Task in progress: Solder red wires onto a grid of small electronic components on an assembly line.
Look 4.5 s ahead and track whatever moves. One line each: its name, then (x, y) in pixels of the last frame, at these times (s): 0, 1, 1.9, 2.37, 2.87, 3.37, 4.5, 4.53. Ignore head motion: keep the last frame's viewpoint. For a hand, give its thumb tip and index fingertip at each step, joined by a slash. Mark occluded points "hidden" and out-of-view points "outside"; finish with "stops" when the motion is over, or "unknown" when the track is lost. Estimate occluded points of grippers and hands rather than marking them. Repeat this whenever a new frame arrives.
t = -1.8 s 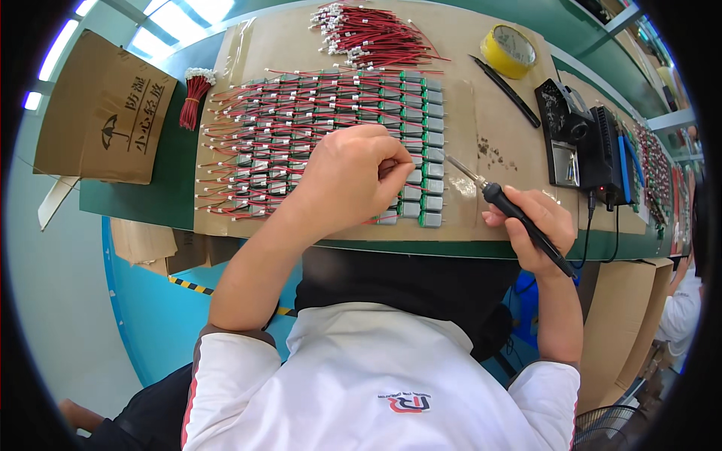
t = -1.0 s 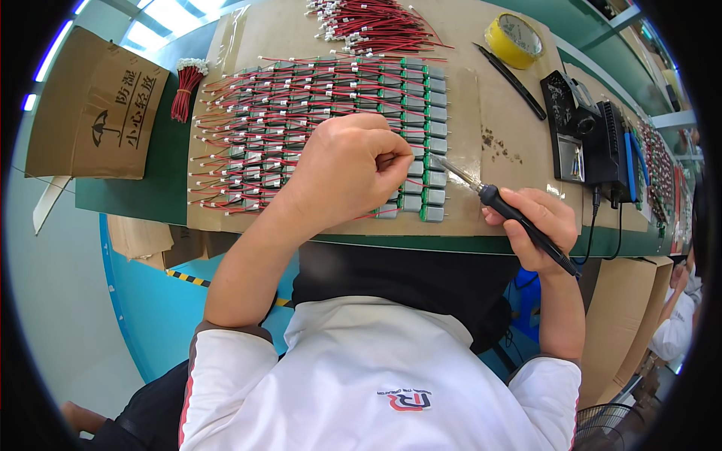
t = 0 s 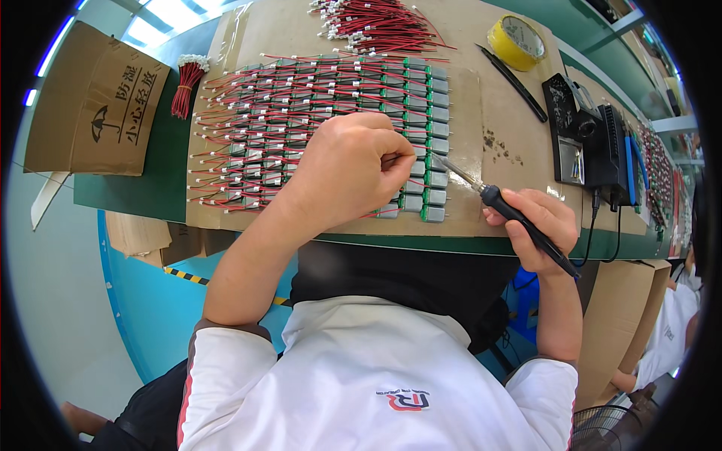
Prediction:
black soldering iron: (508, 211) (514, 201) (470, 157) (463, 156) (461, 153) (464, 153) (498, 235) (497, 235)
red wire lead with white connector: (391, 159) (393, 159) (404, 174) (412, 171) (409, 160) (412, 164) (401, 165) (401, 165)
left hand: (406, 160)/(404, 158) (405, 161)/(404, 158) (407, 181)/(401, 166) (412, 174)/(405, 164) (409, 166)/(402, 158) (415, 175)/(407, 166) (406, 166)/(398, 164) (406, 167)/(398, 165)
right hand: (510, 220)/(502, 189) (508, 218)/(505, 178) (447, 183)/(447, 164) (439, 186)/(441, 165) (437, 182)/(440, 163) (440, 175)/(441, 160) (490, 246)/(497, 212) (489, 246)/(497, 212)

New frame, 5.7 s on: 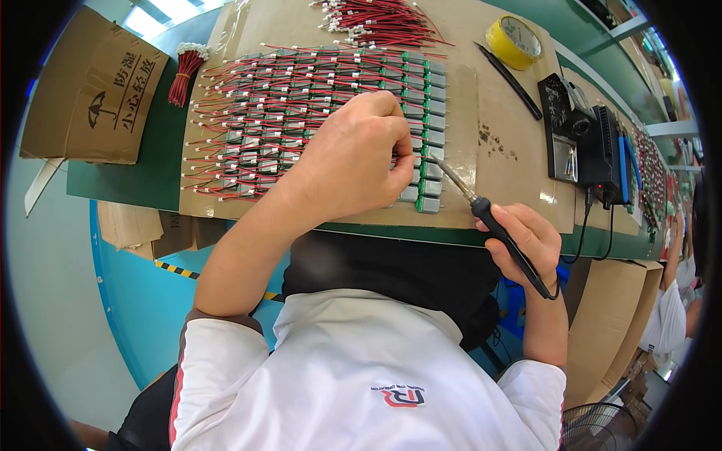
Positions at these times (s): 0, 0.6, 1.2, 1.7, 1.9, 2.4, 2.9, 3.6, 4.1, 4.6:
black soldering iron: (494, 225) (511, 88) (465, 26) (496, 129) (477, 161) (494, 156) (487, 160) (501, 219) stops
red wire lead with white connector: hidden hidden (433, 28) (446, 139) (443, 184) (433, 178) (421, 171) (399, 162) stops
left hand: (403, 156)/(395, 152) (404, 158)/(397, 153) (405, 160)/(401, 155) (405, 150)/(403, 125) (431, 192)/(441, 176) (429, 183)/(434, 175) (423, 177)/(422, 168) (405, 163)/(401, 160) (405, 165)/(399, 165) (404, 165)/(399, 166)
right hand: (486, 240)/(493, 204) (490, 90)/(483, 72) (450, 30)/(447, 13) (472, 147)/(478, 130) (455, 186)/(463, 171) (458, 190)/(478, 162) (460, 186)/(472, 153) (504, 227)/(499, 194) stops

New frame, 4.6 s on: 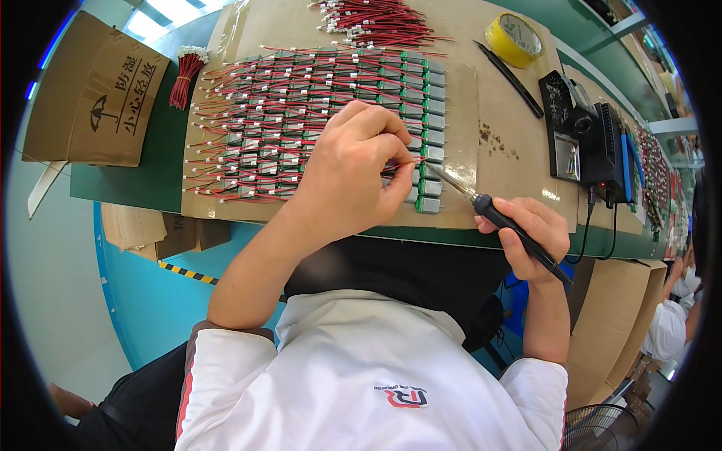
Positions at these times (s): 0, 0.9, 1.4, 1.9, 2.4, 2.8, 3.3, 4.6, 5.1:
black soldering iron: (500, 220) (503, 219) (507, 210) (453, 141) (450, 145) (464, 162) (490, 249) (485, 249) (490, 246)
right hand: (504, 228)/(496, 197) (507, 227)/(500, 195) (506, 220)/(502, 185) (436, 161)/(431, 143) (429, 164)/(427, 146) (449, 174)/(448, 146) (484, 257)/(491, 226) (479, 254)/(484, 229) (483, 255)/(489, 226)

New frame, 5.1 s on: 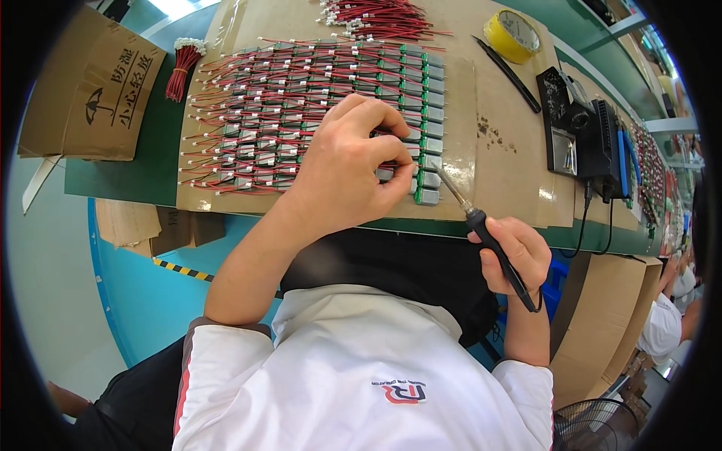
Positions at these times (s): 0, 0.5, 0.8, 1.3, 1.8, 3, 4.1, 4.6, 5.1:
black soldering iron: (489, 238) (532, 116) (452, 30) (434, 20) (503, 140) (506, 185) (496, 231) stops
red wire lead with white connector: hidden hidden (405, 37) (387, 26) (443, 149) (400, 167) (389, 174) stops
left hand: (402, 162)/(397, 160) (404, 167)/(401, 161) (404, 167)/(401, 164) (405, 168)/(401, 166) (405, 170)/(407, 153) (401, 173)/(400, 168) (390, 174)/(396, 169) stops
right hand: (482, 247)/(487, 218) (508, 126)/(504, 99) (441, 42)/(432, 25) (420, 30)/(409, 10) (475, 159)/(482, 134) (497, 210)/(502, 154) (497, 240)/(492, 210) stops

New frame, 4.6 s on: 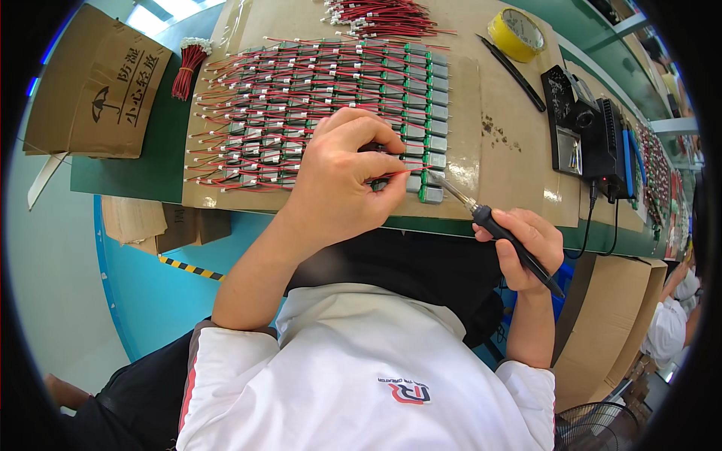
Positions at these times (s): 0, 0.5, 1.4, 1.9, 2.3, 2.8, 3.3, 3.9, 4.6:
black soldering iron: (500, 230) (500, 231) (499, 176) (458, 155) (463, 170) (495, 249) stops
left hand: (395, 174)/(400, 168) (396, 175)/(401, 168) (395, 173)/(402, 167) (397, 174)/(401, 167) (405, 181)/(401, 173) (403, 184)/(395, 182) stops
right hand: (501, 238)/(495, 209) (502, 239)/(496, 208) (479, 191)/(479, 171) (434, 173)/(435, 156) (444, 185)/(445, 165) (486, 255)/(495, 227) (488, 255)/(490, 230) stops

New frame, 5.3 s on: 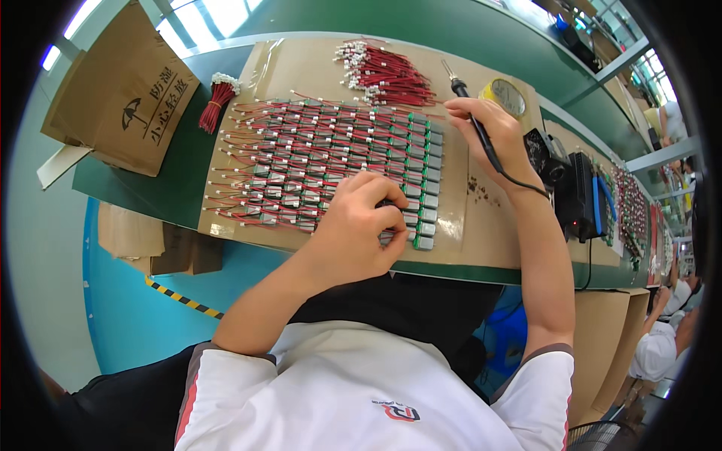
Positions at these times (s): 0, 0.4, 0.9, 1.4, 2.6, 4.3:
black soldering iron: (472, 113) (458, 110) (481, 113) (480, 204) (478, 217) (478, 284)
red wire lead with white connector: hidden (423, 111) (441, 116) (432, 217) (423, 235) (398, 237)
left hand: (399, 234)/(396, 230) (400, 233)/(396, 231) (399, 232)/(396, 230) (403, 222)/(409, 194) (418, 242)/(425, 231) (401, 236)/(399, 234)
right hand: (459, 116)/(456, 103) (448, 113)/(443, 101) (467, 120)/(461, 103) (465, 217)/(466, 208) (441, 239)/(462, 221) (478, 291)/(476, 269)

